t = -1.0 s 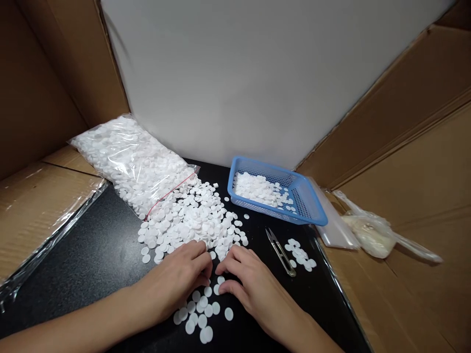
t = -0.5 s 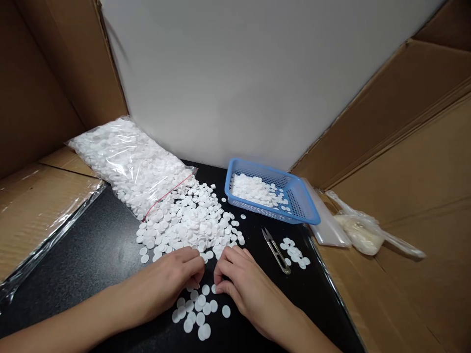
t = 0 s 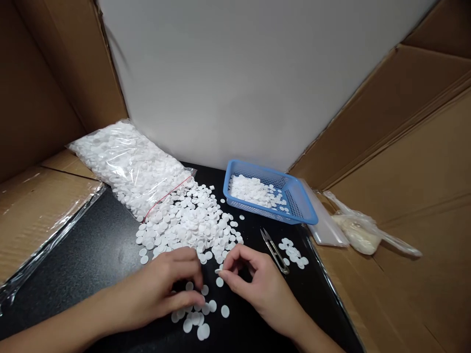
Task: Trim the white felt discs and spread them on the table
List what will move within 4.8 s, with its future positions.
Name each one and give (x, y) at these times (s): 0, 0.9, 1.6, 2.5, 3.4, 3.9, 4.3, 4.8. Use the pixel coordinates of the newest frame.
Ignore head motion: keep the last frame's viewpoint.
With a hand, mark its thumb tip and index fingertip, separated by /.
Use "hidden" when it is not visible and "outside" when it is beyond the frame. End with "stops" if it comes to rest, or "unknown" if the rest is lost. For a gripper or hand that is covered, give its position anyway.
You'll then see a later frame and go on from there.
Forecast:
metal thread snips: (274, 251) (279, 234) (217, 279) (218, 282) (266, 234) (271, 246) stops
white felt disc: (197, 306) (201, 266) (203, 274) (203, 278) hidden hidden hidden hidden
left hand: (205, 299)/(201, 297) (209, 264)/(207, 268) (214, 274)/(211, 279) (213, 275)/(210, 283) (201, 296)/(201, 314) (198, 283)/(203, 294) (189, 261)/(198, 262) (186, 273)/(190, 272)
right hand: (218, 271)/(224, 276) (271, 230)/(264, 229) (219, 277)/(202, 259) (221, 278)/(202, 264) (259, 230)/(263, 231) (277, 228)/(266, 227) (231, 277)/(227, 274) (216, 298)/(217, 296)

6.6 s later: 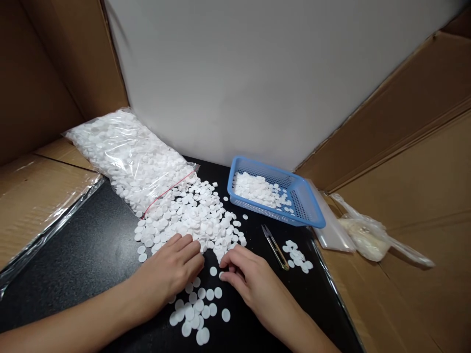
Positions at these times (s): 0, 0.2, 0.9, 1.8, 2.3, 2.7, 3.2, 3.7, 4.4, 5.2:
left hand: (197, 260)/(197, 275) (196, 263)/(195, 273) (182, 258)/(193, 266) (186, 269)/(191, 273) (183, 269)/(192, 272) (184, 277)/(185, 291) (184, 276)/(204, 278) (192, 329)/(221, 339) (198, 282)/(210, 276) (192, 265)/(192, 276)
right hand: (227, 270)/(223, 277) (226, 275)/(224, 279) (223, 269)/(215, 274) (218, 277)/(218, 289) (222, 266)/(219, 276) (224, 263)/(219, 272) (224, 264)/(216, 266) (231, 252)/(226, 256) (228, 275)/(223, 270) (216, 281)/(223, 292)

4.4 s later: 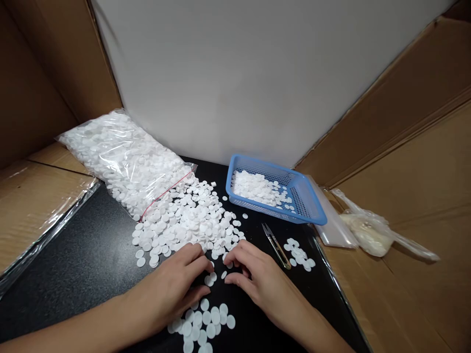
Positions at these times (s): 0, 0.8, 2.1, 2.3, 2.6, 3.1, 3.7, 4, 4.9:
white felt disc: hidden hidden (196, 279) (206, 289) (209, 300) hidden hidden hidden hidden
left hand: (199, 285)/(211, 279) (192, 268)/(192, 280) (193, 275)/(194, 283) (206, 282)/(202, 286) (219, 295)/(204, 289) (198, 288)/(196, 304) (169, 231)/(177, 234) (179, 251)/(184, 256) (180, 244)/(191, 246)
right hand: (229, 276)/(224, 272) (217, 284)/(224, 295) (212, 273)/(211, 281) (196, 287)/(213, 300) (209, 278)/(219, 309) (281, 222)/(281, 233) (238, 264)/(232, 269) (223, 277)/(221, 283) (214, 288)/(207, 296)

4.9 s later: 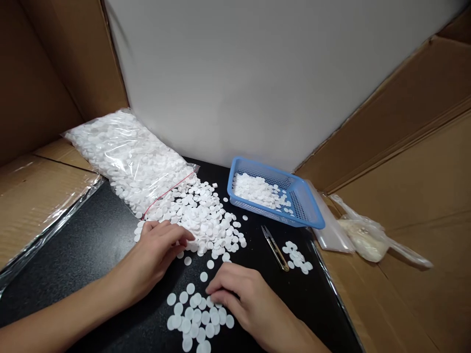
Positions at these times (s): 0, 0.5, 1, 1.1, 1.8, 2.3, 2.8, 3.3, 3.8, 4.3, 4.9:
left hand: (181, 242)/(192, 245) (181, 257)/(184, 258) (182, 245)/(193, 250) (177, 235)/(185, 241) (180, 262)/(188, 276) (196, 312)/(218, 328) (191, 277)/(211, 278) (191, 271)/(213, 269) (194, 268)/(208, 274) (184, 264)/(204, 265) (187, 267)/(198, 267)
right hand: (213, 286)/(206, 293) (219, 264)/(213, 274) (232, 258)/(223, 265) (235, 258)/(222, 264) (218, 284)/(196, 282) (222, 261)/(213, 251) (231, 276)/(225, 267) (227, 271)/(223, 272) (217, 277)/(214, 277) (232, 266)/(227, 272) (218, 287)/(220, 289)

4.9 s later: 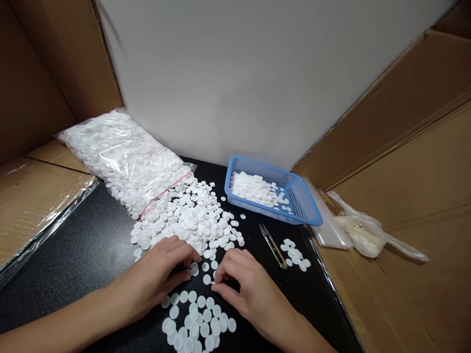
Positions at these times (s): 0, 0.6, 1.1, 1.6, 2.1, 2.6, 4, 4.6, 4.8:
metal thread snips: (273, 246) (273, 246) (273, 246) (271, 238) (271, 238) (206, 281) (267, 242) (272, 255) (272, 255)
left hand: (184, 269)/(196, 268) (194, 270)/(196, 249) (195, 272)/(196, 252) (196, 278)/(197, 266) (204, 276)/(201, 260) (205, 278)/(203, 255) (189, 275)/(186, 283) (186, 267)/(195, 272) (188, 271)/(195, 276)
right hand: (216, 287)/(218, 290) (219, 272)/(216, 280) (233, 257)/(230, 260) (268, 240)/(270, 235) (262, 237)/(249, 220) (212, 284)/(199, 255) (264, 242)/(259, 234) (225, 261)/(226, 268) (210, 280)/(210, 282)

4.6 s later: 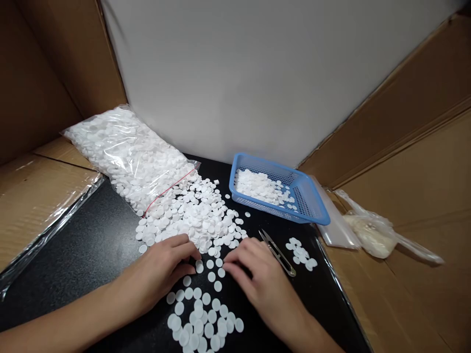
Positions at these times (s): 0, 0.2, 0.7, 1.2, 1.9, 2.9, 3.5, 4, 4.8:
left hand: (190, 263)/(199, 268) (192, 267)/(199, 272) (190, 274)/(196, 286) (191, 264)/(196, 271) (191, 262)/(194, 273) (189, 267)/(197, 279) (190, 266)/(201, 273) (189, 257)/(203, 262) (194, 270)/(204, 270)
right hand: (229, 258)/(230, 265) (214, 276)/(214, 278) (218, 268)/(222, 278) (224, 270)/(226, 277) (221, 264)/(222, 269) (228, 265)/(223, 276) (220, 260)/(211, 258) (211, 277)/(207, 287) (228, 266)/(227, 272)

